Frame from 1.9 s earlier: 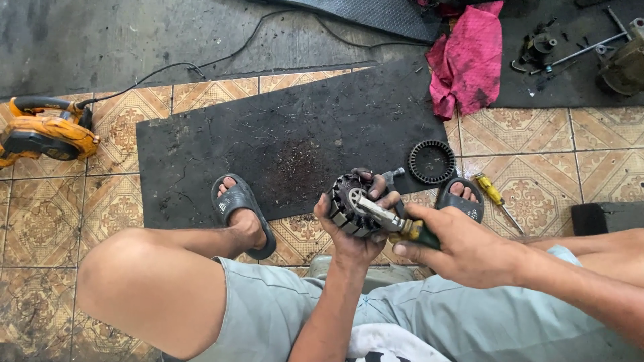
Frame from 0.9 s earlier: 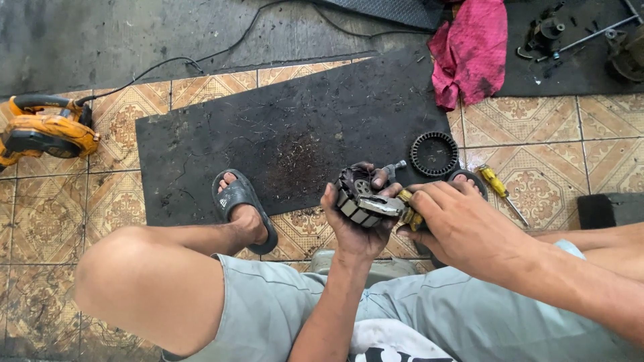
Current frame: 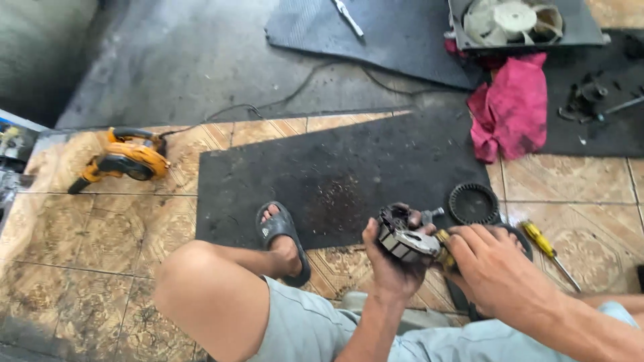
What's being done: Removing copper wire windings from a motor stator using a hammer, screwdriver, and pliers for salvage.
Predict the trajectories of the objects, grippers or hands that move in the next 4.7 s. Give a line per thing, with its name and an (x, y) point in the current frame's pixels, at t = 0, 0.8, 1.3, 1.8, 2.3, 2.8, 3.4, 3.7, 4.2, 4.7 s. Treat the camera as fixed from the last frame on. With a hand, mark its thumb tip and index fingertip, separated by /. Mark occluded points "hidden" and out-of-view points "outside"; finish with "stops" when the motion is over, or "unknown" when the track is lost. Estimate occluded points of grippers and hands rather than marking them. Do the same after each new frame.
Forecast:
round slotted motor stator with copper windings: (402, 234) (409, 247) (411, 237) (411, 238) (409, 237) (405, 226) (381, 226) (380, 223) (380, 220) (401, 237)
pliers with green and yellow handles: (443, 250) (453, 245) (462, 230) (461, 236) (455, 242) (458, 241) (452, 247) (454, 230) (442, 237) (488, 187)
left hand: (372, 222)/(401, 210) (392, 244)/(404, 211) (412, 240)/(407, 209) (379, 223)/(410, 213) (404, 240)/(407, 213) (408, 223)/(398, 207) (348, 211)/(374, 215) (347, 205)/(369, 207) (354, 211)/(366, 207) (392, 218)/(394, 215)
right hand: (451, 276)/(451, 246) (447, 267)/(457, 255) (464, 255)/(469, 234) (458, 261)/(467, 233) (458, 263)/(471, 246) (459, 271)/(463, 253) (461, 270)/(472, 255) (457, 260)/(464, 237) (447, 260)/(457, 244) (482, 211)/(494, 193)

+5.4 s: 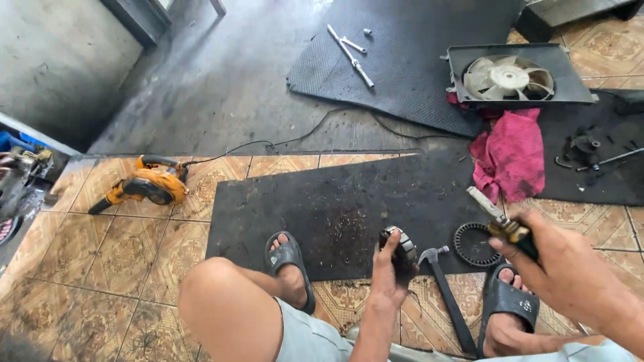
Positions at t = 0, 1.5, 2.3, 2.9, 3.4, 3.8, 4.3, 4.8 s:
round slotted motor stator with copper windings: (401, 250) (396, 248) (393, 245) (407, 253) (414, 249) (402, 258) (406, 261) (407, 268)
pliers with green and yellow handles: (505, 225) (440, 249) (448, 244) (457, 212) (456, 230) (450, 248) (446, 255) (452, 274)
left hand: (396, 233)/(398, 235) (399, 222)/(371, 243) (386, 223)/(374, 236) (390, 240)/(416, 231) (438, 271)/(413, 233) (398, 257)/(408, 234) (398, 253)/(411, 238) (406, 289)/(417, 240)
right hand: (501, 251)/(509, 219) (438, 264)/(449, 252) (442, 261)/(460, 250) (452, 233)/(470, 218) (454, 248)/(469, 238) (455, 271)/(464, 254) (444, 276)/(453, 253) (456, 284)/(452, 257)

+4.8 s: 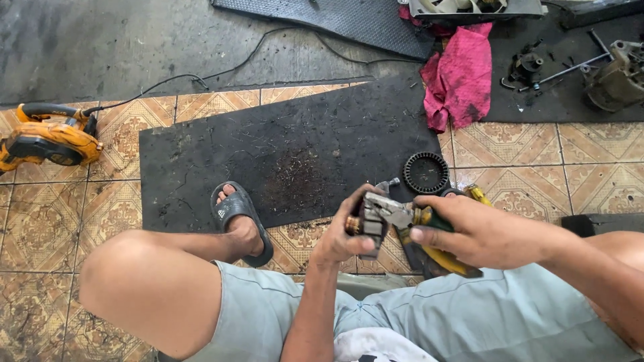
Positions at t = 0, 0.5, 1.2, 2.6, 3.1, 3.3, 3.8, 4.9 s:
round slotted motor stator with copper windings: (369, 223) (363, 198) (350, 189) (353, 196) (354, 195) (353, 194) (341, 186) (364, 201)
pliers with green and yellow handles: (416, 225) (428, 211) (409, 205) (395, 199) (396, 200) (396, 209) (402, 181) (401, 196)
left hand: (369, 246)/(380, 191) (363, 198)/(365, 178) (344, 181)/(341, 174) (361, 178)/(325, 191) (350, 177)/(331, 185) (329, 171)/(352, 175) (342, 183)/(327, 173) (336, 176)/(368, 186)
right hand: (420, 238)/(415, 207) (422, 225)/(434, 224) (410, 226)/(417, 204) (391, 217)/(405, 199) (394, 223)/(407, 201) (390, 231)/(400, 206) (398, 201)/(409, 188) (396, 216)/(409, 200)

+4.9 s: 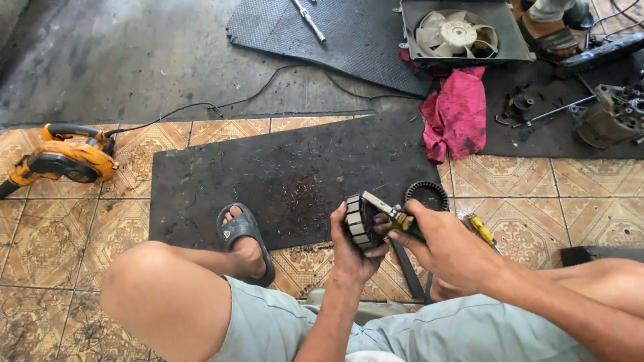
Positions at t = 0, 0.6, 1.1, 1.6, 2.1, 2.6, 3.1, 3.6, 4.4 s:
round slotted motor stator with copper windings: (364, 221) (360, 220) (359, 226) (348, 240) (367, 222) (354, 214) (351, 216) (359, 221) (355, 221)
pliers with green and yellow handles: (399, 217) (394, 232) (390, 239) (397, 243) (415, 233) (428, 219) (395, 230) (397, 222) (393, 224)
left hand: (338, 196)/(368, 207) (334, 201)/(373, 200) (332, 206)/(371, 202) (321, 215)/(369, 230) (354, 204)/(367, 207) (345, 205)/(354, 203) (328, 198)/(346, 208) (346, 198)/(338, 220) (349, 196)/(330, 216)
right hand: (394, 236)/(407, 221) (392, 252)/(400, 231) (385, 257)/(394, 239) (392, 258)/(393, 241) (413, 260)/(418, 243) (428, 239)/(429, 223) (393, 253)/(401, 228) (393, 245)/(404, 218) (393, 244)/(401, 218)

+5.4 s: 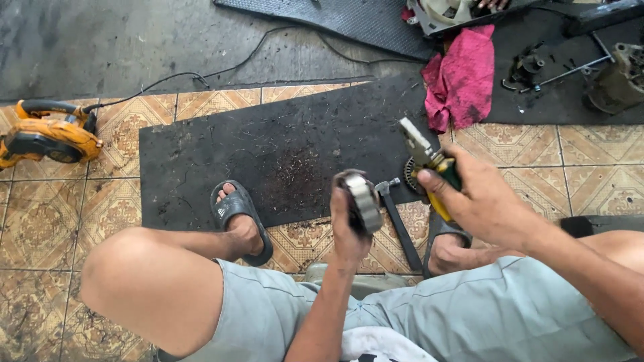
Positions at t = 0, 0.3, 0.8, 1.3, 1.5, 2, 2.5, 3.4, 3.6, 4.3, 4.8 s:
round slotted motor stator with copper windings: (360, 202) (385, 207) (356, 197) (352, 193) (352, 190) (348, 188) (339, 187) (352, 186) (362, 186) (347, 176) (351, 177)
pliers with green and yellow handles: (435, 165) (436, 170) (421, 189) (403, 200) (403, 198) (401, 204) (423, 190) (415, 203) (422, 201) (405, 191) (400, 186)
left hand: (343, 194)/(358, 175) (382, 185)/(388, 188) (346, 177)/(352, 180) (362, 170)/(341, 176) (364, 173)/(339, 174) (339, 180)/(345, 174) (315, 177)/(323, 178) (349, 179)/(349, 174) (362, 181)/(361, 173) (347, 163)/(337, 166) (358, 164)/(329, 173)
right hand: (419, 177)/(431, 165) (434, 194)/(445, 168) (422, 209)/(431, 193) (402, 221)/(413, 198) (401, 219)/(413, 199) (401, 223)/(413, 203) (418, 212)/(433, 194) (417, 227)/(419, 195) (425, 222)/(427, 193) (402, 214)/(408, 187) (396, 208)/(406, 188)

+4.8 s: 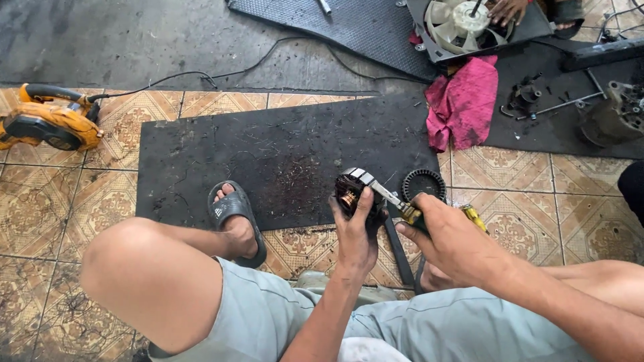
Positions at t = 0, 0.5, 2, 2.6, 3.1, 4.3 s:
round slotted motor stator with copper windings: (360, 196) (361, 197) (381, 224) (363, 201) stops
pliers with green and yellow handles: (406, 209) (408, 210) (452, 176) (453, 195) (411, 211) (411, 222)
left hand: (370, 184)/(337, 191) (371, 180)/(335, 190) (368, 208)/(391, 199) (356, 189)/(362, 188) (365, 195)/(354, 188) (341, 181)/(345, 187)
right hand: (402, 230)/(412, 211) (405, 230)/(416, 214) (441, 197)/(456, 180) (446, 218)/(458, 196) (405, 231)/(417, 211) (400, 238)/(410, 225)

